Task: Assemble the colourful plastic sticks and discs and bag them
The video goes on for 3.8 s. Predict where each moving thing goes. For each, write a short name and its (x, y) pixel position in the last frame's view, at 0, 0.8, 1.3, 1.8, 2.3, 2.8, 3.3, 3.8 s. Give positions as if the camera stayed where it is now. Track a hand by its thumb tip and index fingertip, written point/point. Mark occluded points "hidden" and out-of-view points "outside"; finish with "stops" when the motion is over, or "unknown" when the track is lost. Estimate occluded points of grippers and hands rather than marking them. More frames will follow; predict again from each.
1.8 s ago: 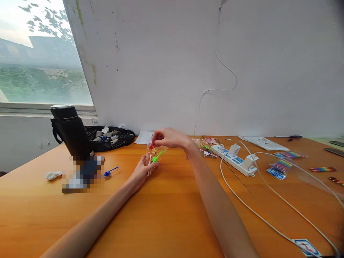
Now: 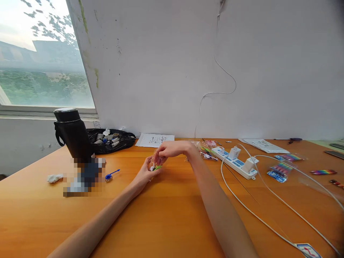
blue plastic stick with disc: (110, 176) (110, 176) (100, 179) (132, 143) (164, 143) (163, 146) (168, 144) (159, 162)
right hand: (163, 158)/(154, 166) (158, 135)/(152, 139) (108, 180)/(105, 181) (125, 150)/(126, 153) (169, 139)/(165, 140) (166, 142)/(162, 143) (172, 139)/(168, 140) (168, 144)/(162, 146)

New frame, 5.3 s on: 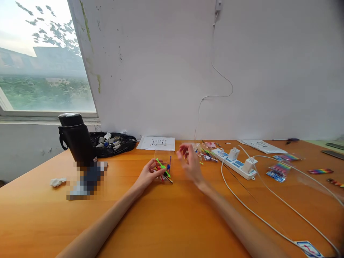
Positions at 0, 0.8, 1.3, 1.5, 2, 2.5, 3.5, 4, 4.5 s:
blue plastic stick with disc: (168, 167) (169, 178) (168, 181) (170, 183) (171, 180) (171, 181) (172, 182) (173, 181) (169, 176)
clear plastic bag of colourful sticks and discs: (163, 169) (165, 182) (164, 183) (165, 185) (167, 183) (166, 184) (167, 184) (169, 184) (165, 179)
left hand: (166, 169)/(163, 164) (162, 166)/(163, 166) (162, 165)/(162, 166) (163, 166)/(163, 166) (162, 164)/(161, 157) (158, 160)/(153, 166) (160, 163)/(159, 161) (161, 164)/(161, 161) (161, 165)/(161, 163)
right hand: (177, 152)/(178, 149) (172, 165)/(173, 169) (174, 164)/(174, 164) (174, 164)/(173, 163) (176, 163)/(174, 162) (177, 164)/(175, 167) (175, 164)/(174, 162) (176, 163)/(175, 162) (173, 165)/(172, 159)

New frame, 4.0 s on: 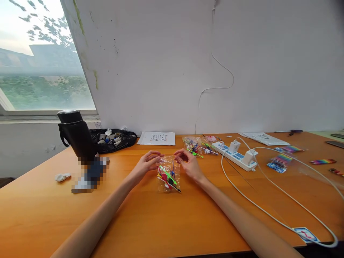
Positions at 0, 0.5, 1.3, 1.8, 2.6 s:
clear plastic bag of colourful sticks and discs: (168, 176) (165, 172) (176, 154) (205, 148) (200, 147)
left hand: (160, 157)/(160, 155) (160, 158)/(160, 157) (161, 159)/(162, 158) (162, 163)/(162, 161) (188, 153)/(180, 144)
right hand: (175, 156)/(174, 156) (172, 158)/(172, 153) (177, 154)/(179, 149) (208, 148)/(212, 145) (204, 146)/(210, 145)

